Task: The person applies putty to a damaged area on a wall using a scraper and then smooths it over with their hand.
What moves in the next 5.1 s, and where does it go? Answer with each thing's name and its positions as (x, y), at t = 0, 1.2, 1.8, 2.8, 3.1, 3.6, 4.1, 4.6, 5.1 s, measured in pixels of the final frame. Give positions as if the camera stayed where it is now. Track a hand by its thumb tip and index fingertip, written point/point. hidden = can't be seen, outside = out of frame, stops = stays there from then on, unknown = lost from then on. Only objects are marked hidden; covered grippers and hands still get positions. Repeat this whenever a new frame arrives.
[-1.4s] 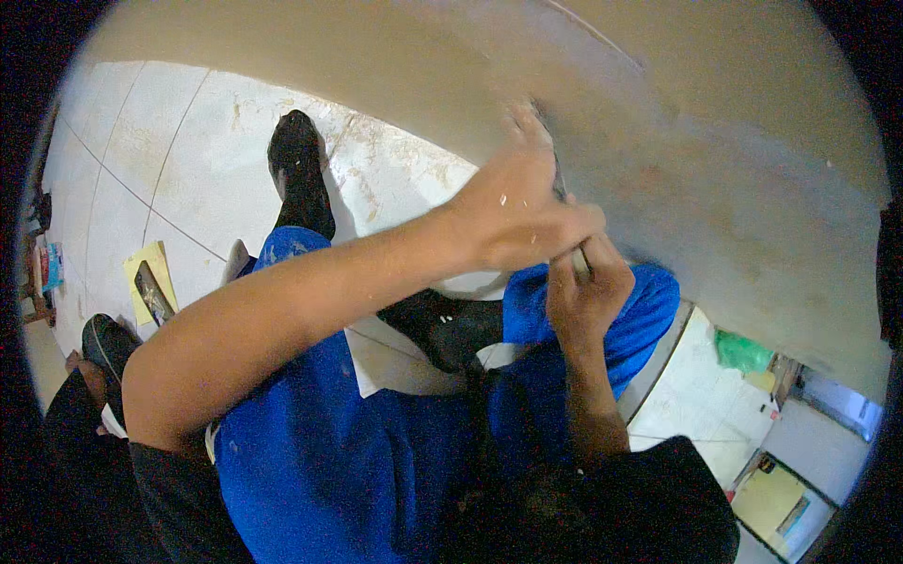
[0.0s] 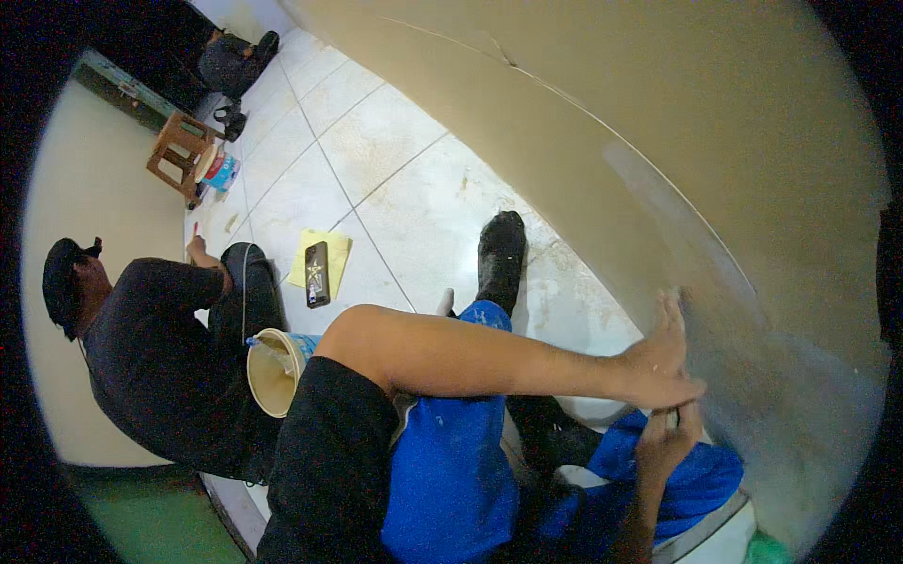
metal putty scraper: (681, 364) (668, 361) (650, 312) (617, 397) (599, 378) (594, 374) (599, 382) (601, 376) (606, 370)
left hand: (694, 383)/(674, 301) (683, 374)/(660, 276) (684, 305)/(642, 224) (634, 386)/(626, 348) (594, 360)/(582, 332) (584, 345)/(573, 322) (613, 362)/(595, 344) (613, 347)/(599, 336) (609, 346)/(598, 337)
right hand: (664, 397)/(678, 377) (641, 392)/(662, 373) (640, 346)/(650, 342) (614, 412)/(627, 394) (595, 398)/(604, 380) (591, 387)/(597, 378) (587, 398)/(592, 395) (594, 389)/(601, 388) (592, 389)/(603, 383)

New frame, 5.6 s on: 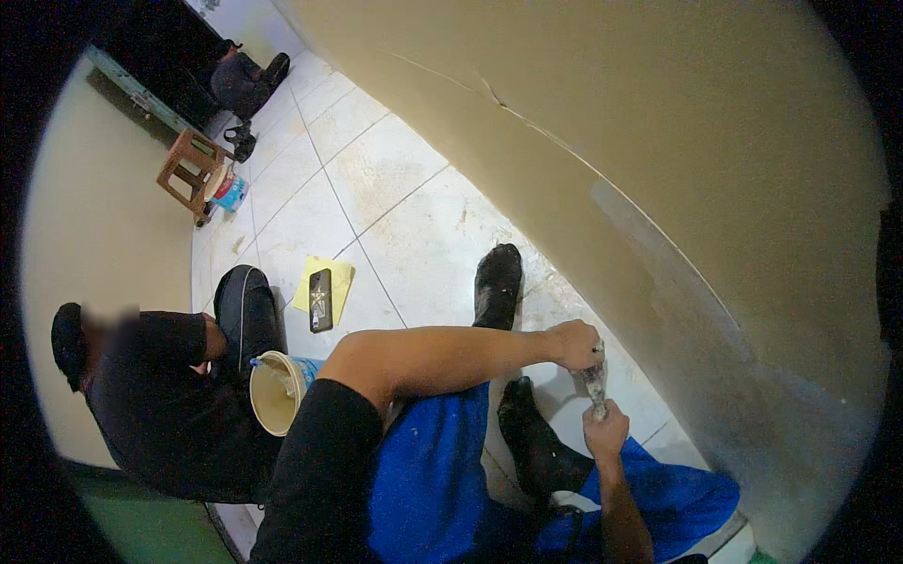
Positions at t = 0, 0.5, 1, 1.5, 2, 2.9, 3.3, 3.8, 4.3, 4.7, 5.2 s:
metal putty scraper: (597, 389) (593, 380) (589, 384) (617, 390) (643, 367) (642, 346) (651, 360) (595, 360) (601, 431) (522, 446) (465, 468)
left hand: (598, 362)/(587, 356) (594, 355)/(571, 359) (577, 360)/(565, 348) (599, 332)/(585, 319) (639, 394)/(655, 311) (644, 396)/(638, 291) (651, 398)/(661, 324) (585, 331)/(580, 305) (476, 308)/(483, 304) (413, 378)/(437, 354) (382, 330)/(410, 316)
right hand: (586, 411)/(597, 408) (591, 406)/(595, 409) (591, 405)/(598, 406) (617, 425)/(633, 401) (617, 413)/(641, 386) (625, 388)/(639, 366) (630, 402)/(655, 378) (588, 391)/(605, 367) (586, 457)/(605, 438) (514, 471)/(538, 448) (475, 504)/(483, 483)

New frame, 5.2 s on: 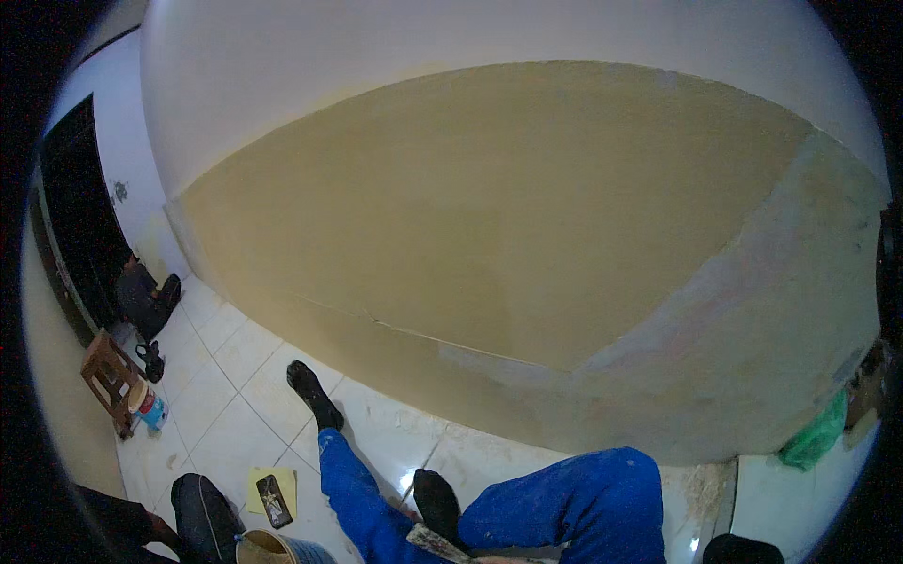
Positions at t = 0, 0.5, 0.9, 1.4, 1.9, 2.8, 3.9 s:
metal putty scraper: (459, 556) outside outside (386, 465) (390, 413) (449, 419) (484, 438)
left hand: (343, 495)/(358, 484) (339, 558)/(353, 544) outside/(358, 549) (359, 563)/(364, 548) (382, 558)/(383, 555) (376, 534)/(372, 528) (378, 538)/(369, 529)
right hand: outside/(479, 558) outside outside (402, 502)/(398, 474) (397, 421)/(392, 412) (465, 430)/(454, 427) (496, 445)/(495, 441)

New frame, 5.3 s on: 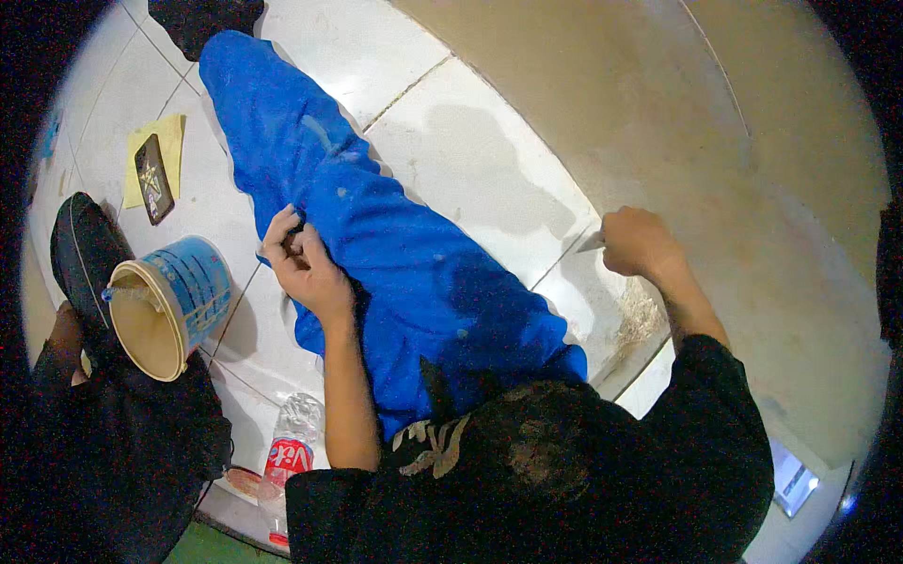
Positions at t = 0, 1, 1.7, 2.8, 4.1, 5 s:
metal putty scraper: (601, 238) (495, 184) (552, 225) (537, 284) (590, 213) (586, 241)
left hand: (305, 229)/(292, 216) (301, 229)/(287, 214) (302, 226)/(290, 212) (293, 227)/(284, 214) (291, 230)/(282, 216) (290, 233)/(274, 216)
right hand: (599, 244)/(596, 231) (507, 213)/(496, 187) (567, 254)/(558, 232) (561, 304)/(553, 291) (603, 227)/(602, 217) (582, 273)/(590, 243)

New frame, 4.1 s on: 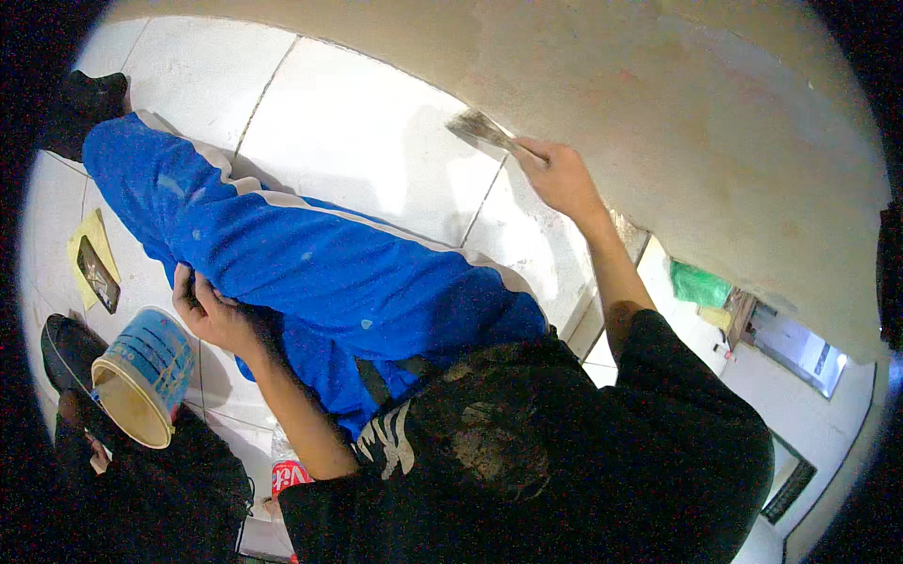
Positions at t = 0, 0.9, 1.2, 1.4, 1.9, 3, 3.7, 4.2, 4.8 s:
metal putty scraper: (505, 142) (505, 175) (487, 179) (495, 144) (496, 156) (495, 149) (530, 207) (573, 218) (540, 183)
left hand: (197, 274)/(190, 263) (198, 276)/(185, 265) (199, 274)/(185, 264) (198, 275)/(190, 262) (198, 274)/(186, 264) (171, 206)/(156, 193) (216, 104)/(206, 103) (199, 128)/(186, 141) (200, 128)/(189, 138)
right hand: (522, 153)/(522, 143) (510, 212)/(513, 175) (491, 207)/(486, 177) (499, 183)/(492, 157) (502, 192)/(510, 165) (494, 190)/(495, 157) (520, 242)/(526, 215) (565, 238)/(571, 214) (551, 219)/(550, 189)

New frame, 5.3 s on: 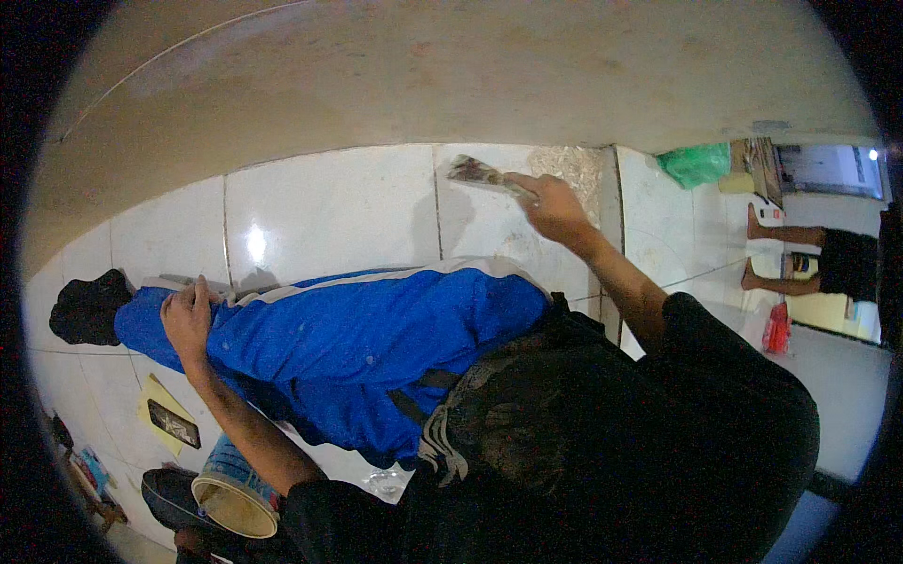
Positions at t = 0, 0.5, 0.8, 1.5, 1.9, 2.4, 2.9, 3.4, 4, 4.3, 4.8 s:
metal putty scraper: (498, 179) (593, 185) (531, 203) (500, 224) (569, 173) (544, 274) (548, 235) (610, 199) (604, 240) (611, 222) (621, 188)
right hand: (529, 199)/(514, 178) (604, 205)/(597, 180) (555, 205)/(545, 194) (517, 222)/(511, 217) (588, 179)/(581, 170) (562, 269)/(556, 265) (566, 234)/(559, 228) (617, 206)/(616, 196) (620, 235)/(619, 226) (631, 212)/(628, 209) (632, 187)/(633, 184)

